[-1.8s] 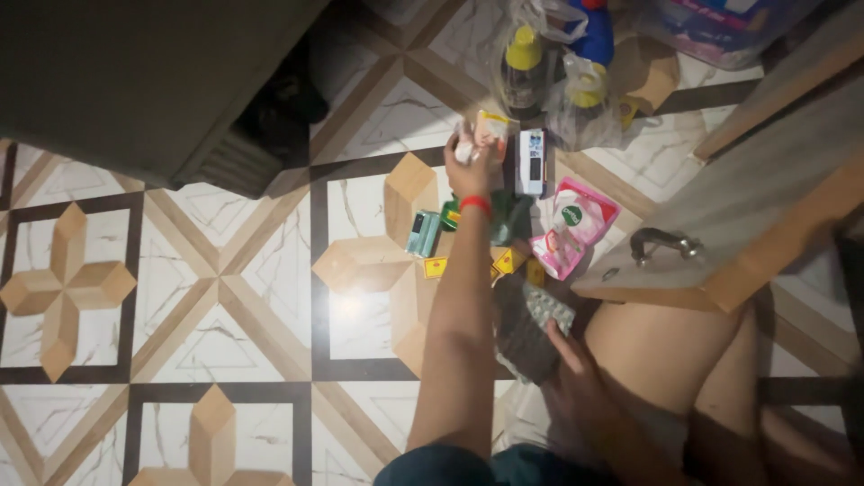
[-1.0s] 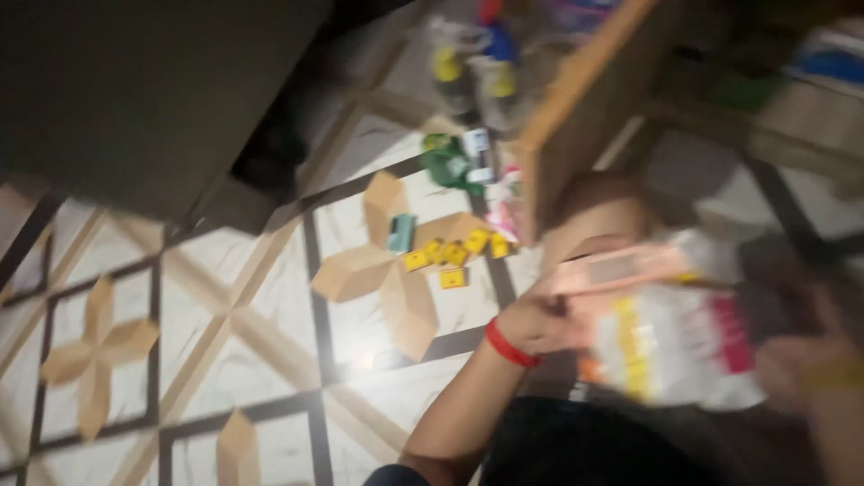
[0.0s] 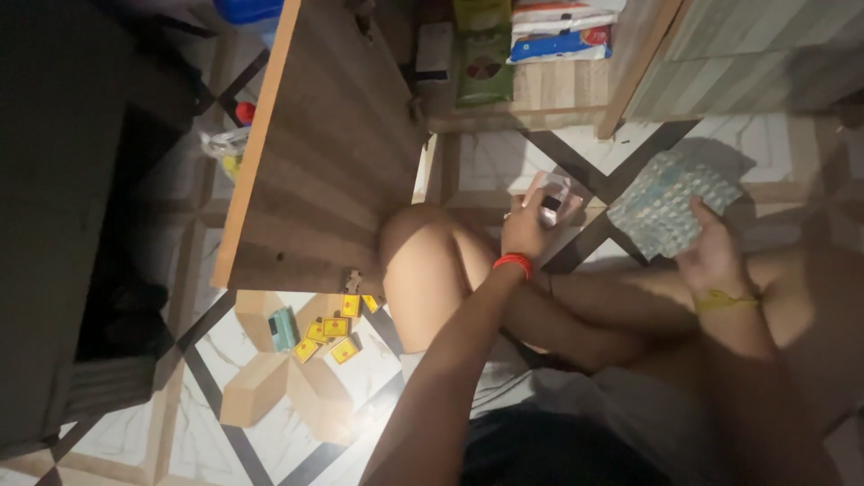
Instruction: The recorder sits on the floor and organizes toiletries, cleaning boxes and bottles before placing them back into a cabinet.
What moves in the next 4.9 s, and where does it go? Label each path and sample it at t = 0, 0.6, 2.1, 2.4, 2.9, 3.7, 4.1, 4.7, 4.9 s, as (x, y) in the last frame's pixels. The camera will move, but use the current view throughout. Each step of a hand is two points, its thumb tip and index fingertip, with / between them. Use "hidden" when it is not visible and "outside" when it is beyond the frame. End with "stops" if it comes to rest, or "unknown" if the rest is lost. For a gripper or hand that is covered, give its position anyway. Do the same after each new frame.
peach Lux soap box: (551, 200) (570, 199) (501, 183) (494, 185) (510, 193) (505, 195) (507, 197) (516, 201) (501, 184)
pink and white soap box: hidden (561, 240) (520, 222) stops
grey-green patterned cloth: (672, 203) (667, 214) (523, 190) (565, 231) (532, 209) (547, 245) (565, 223) (544, 219) (530, 215)
left hand: (572, 221)/(552, 189) (561, 211)/(542, 187) (489, 166)/(509, 149) (471, 167)/(486, 146) (504, 167)/(521, 167) (458, 169)/(508, 166) (474, 166)/(514, 173) (518, 179)/(529, 178) (521, 179)/(522, 192)
right hand: (697, 197)/(684, 184) (687, 199)/(680, 186) (503, 235)/(504, 190) (606, 208)/(578, 192) (538, 206)/(536, 179) (567, 222)/(547, 213) (615, 193)/(572, 187) (590, 188)/(571, 164) (557, 206)/(557, 176)

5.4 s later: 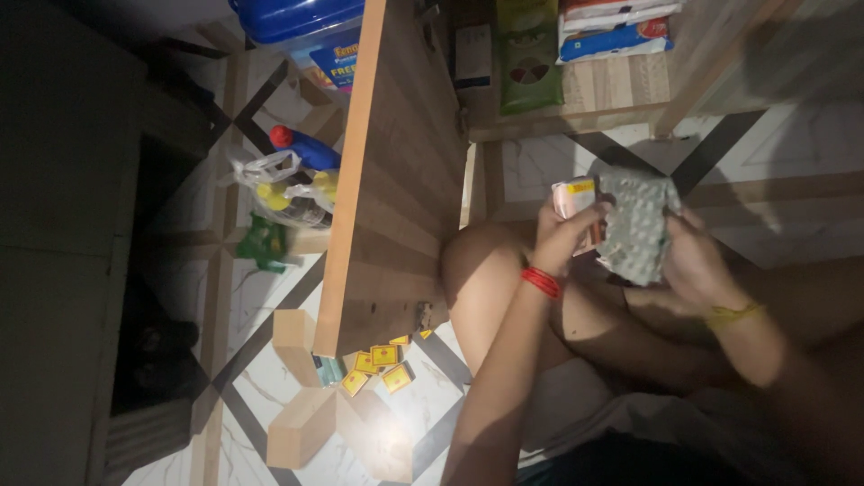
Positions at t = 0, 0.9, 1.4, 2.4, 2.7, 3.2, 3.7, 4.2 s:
peach Lux soap box: (578, 211) (556, 205) (556, 215) (567, 205) (569, 209) (572, 215) (574, 203) (571, 210)
grey-green patterned cloth: (635, 224) (583, 209) (574, 188) (650, 208) (572, 192) (584, 157) (591, 167) (609, 243)
left hand: (601, 207)/(598, 195) (540, 182)/(581, 185) (555, 197)/(587, 199) (524, 180)/(570, 160) (526, 194)/(574, 176) (550, 187)/(585, 174) (560, 188)/(595, 185) (536, 185)/(565, 180)
right hand: (658, 209)/(639, 196) (585, 250)/(590, 196) (574, 206)/(579, 165) (698, 180)/(646, 176) (568, 235)/(565, 190) (575, 160)/(589, 130) (576, 181)/(592, 141) (616, 220)/(602, 194)

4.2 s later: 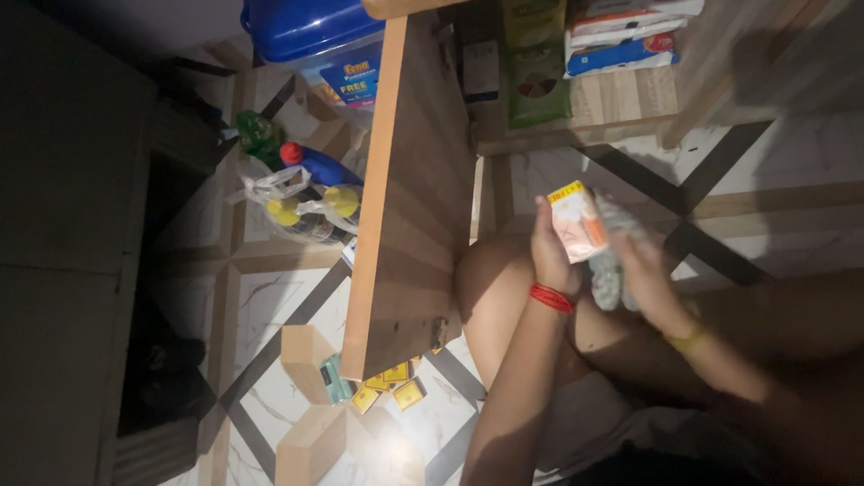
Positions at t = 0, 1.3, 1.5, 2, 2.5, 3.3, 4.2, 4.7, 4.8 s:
peach Lux soap box: (576, 221) (586, 226) (569, 220) (594, 242) (592, 238) (589, 233) (592, 222) (582, 217) (581, 220)
grey-green patterned cloth: (616, 254) (669, 195) (673, 207) (619, 185) (600, 196) (617, 251) (609, 265) (607, 266) (612, 276)
left hand: (542, 197)/(570, 192) (569, 197)/(603, 183) (540, 193)/(592, 171) (580, 201)/(612, 192) (568, 207)/(601, 195) (569, 206)/(582, 202) (591, 209)/(593, 204) (580, 202)/(585, 196) (565, 194)/(581, 191)
right hand: (623, 231)/(608, 205) (714, 173)/(667, 163) (721, 179)/(672, 166) (599, 209)/(616, 160) (578, 244)/(576, 195) (624, 262)/(631, 220) (609, 244)/(621, 203) (605, 261)/(610, 219) (617, 262)/(610, 229)

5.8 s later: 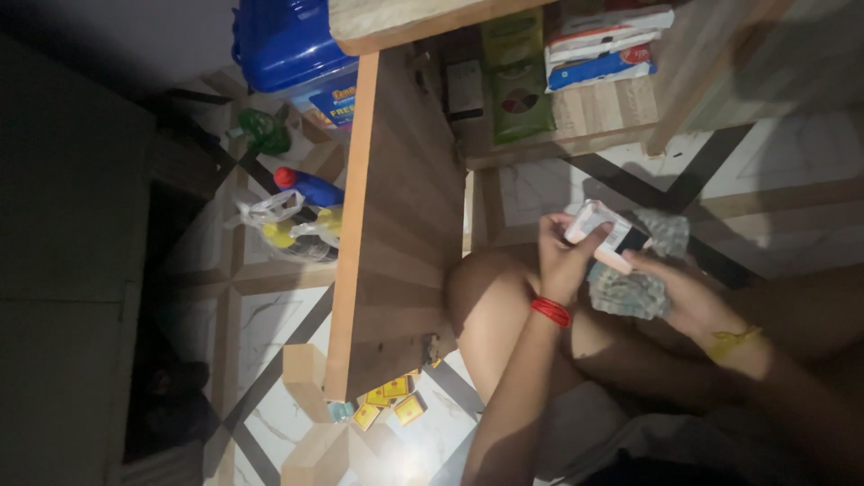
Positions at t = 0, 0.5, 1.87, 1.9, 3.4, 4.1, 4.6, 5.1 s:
peach Lux soap box: (606, 236) (643, 240) (654, 255) (654, 256) (657, 257) (638, 254) (639, 250) (630, 239)
grey-green patterned cloth: (637, 274) (681, 269) (695, 269) (694, 269) (681, 274) (646, 277) (651, 274) (656, 260)
left hand: (601, 226)/(576, 218) (627, 238)/(617, 208) (630, 256)/(623, 241) (630, 255)/(624, 241) (637, 262)/(641, 238) (624, 247)/(627, 233) (611, 242)/(611, 214) (581, 222)/(573, 202)
right hand: (632, 257)/(624, 240) (668, 253)/(660, 246) (685, 260)/(677, 242) (685, 260)/(677, 242) (686, 246)/(655, 257) (664, 242)/(641, 246) (667, 239)/(642, 243) (665, 234)/(647, 237)

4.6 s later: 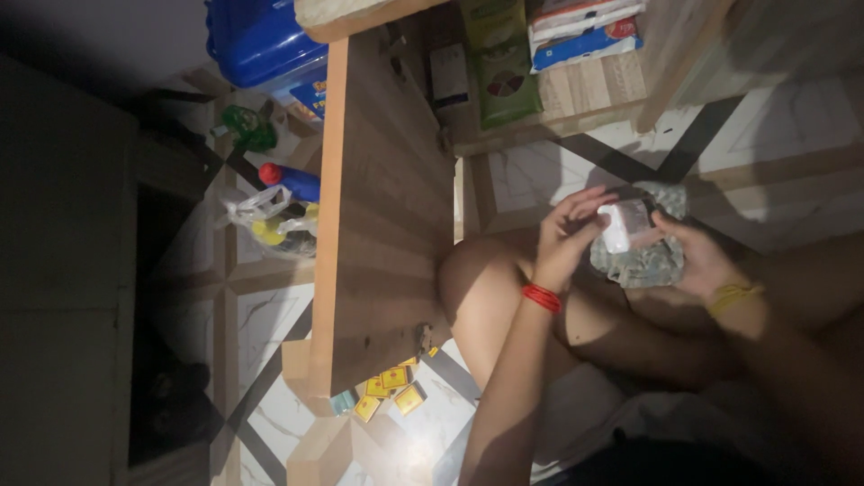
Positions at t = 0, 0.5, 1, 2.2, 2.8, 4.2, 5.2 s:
peach Lux soap box: (628, 225) (620, 215) (592, 189) (584, 200) (553, 206) (556, 217) (538, 192)
grey-green patterned cloth: (641, 250) (646, 236) (649, 208) (615, 183) (656, 187) (579, 213) (656, 228)
left hand: (600, 217)/(599, 189) (570, 200)/(562, 179) (566, 192)/(576, 188) (579, 197)/(578, 193) (518, 185)/(580, 169) (537, 201)/(570, 193) (570, 186)/(568, 188)
right hand: (656, 214)/(632, 219) (654, 208)/(637, 213) (625, 214)/(641, 189) (596, 207)/(618, 166) (730, 155)/(666, 153) (565, 255)/(562, 213) (682, 223)/(654, 219)

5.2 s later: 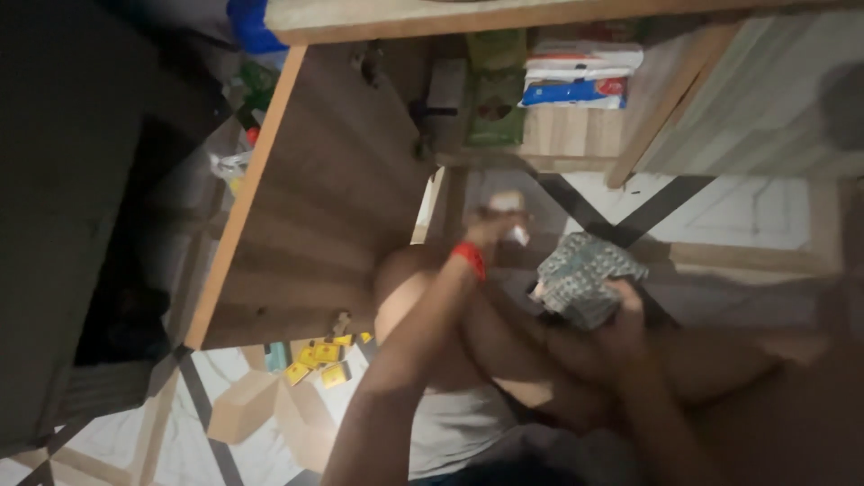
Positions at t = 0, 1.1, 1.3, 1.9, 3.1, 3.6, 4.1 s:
peach Lux soap box: (508, 216) hidden hidden (448, 90) stops
pink and white soap box: (543, 290) (543, 290) (543, 290) (543, 290) (545, 272) (538, 291) (546, 290)
grey-green patterned cloth: (587, 278) (586, 263) (591, 267) (631, 267) (593, 294) (579, 316) (595, 307)
left hand: (522, 218)/(524, 219) (469, 92)/(460, 68) (475, 102)/(468, 76) (508, 173)/(498, 157) (551, 299)/(542, 269) (555, 281)/(548, 264) (539, 250)/(557, 263)
right hand: (611, 280)/(589, 269) (605, 264)/(585, 254) (614, 255)/(592, 247) (652, 256)/(645, 243) (610, 283)/(586, 283) (590, 301)/(578, 293) (602, 297)/(589, 292)

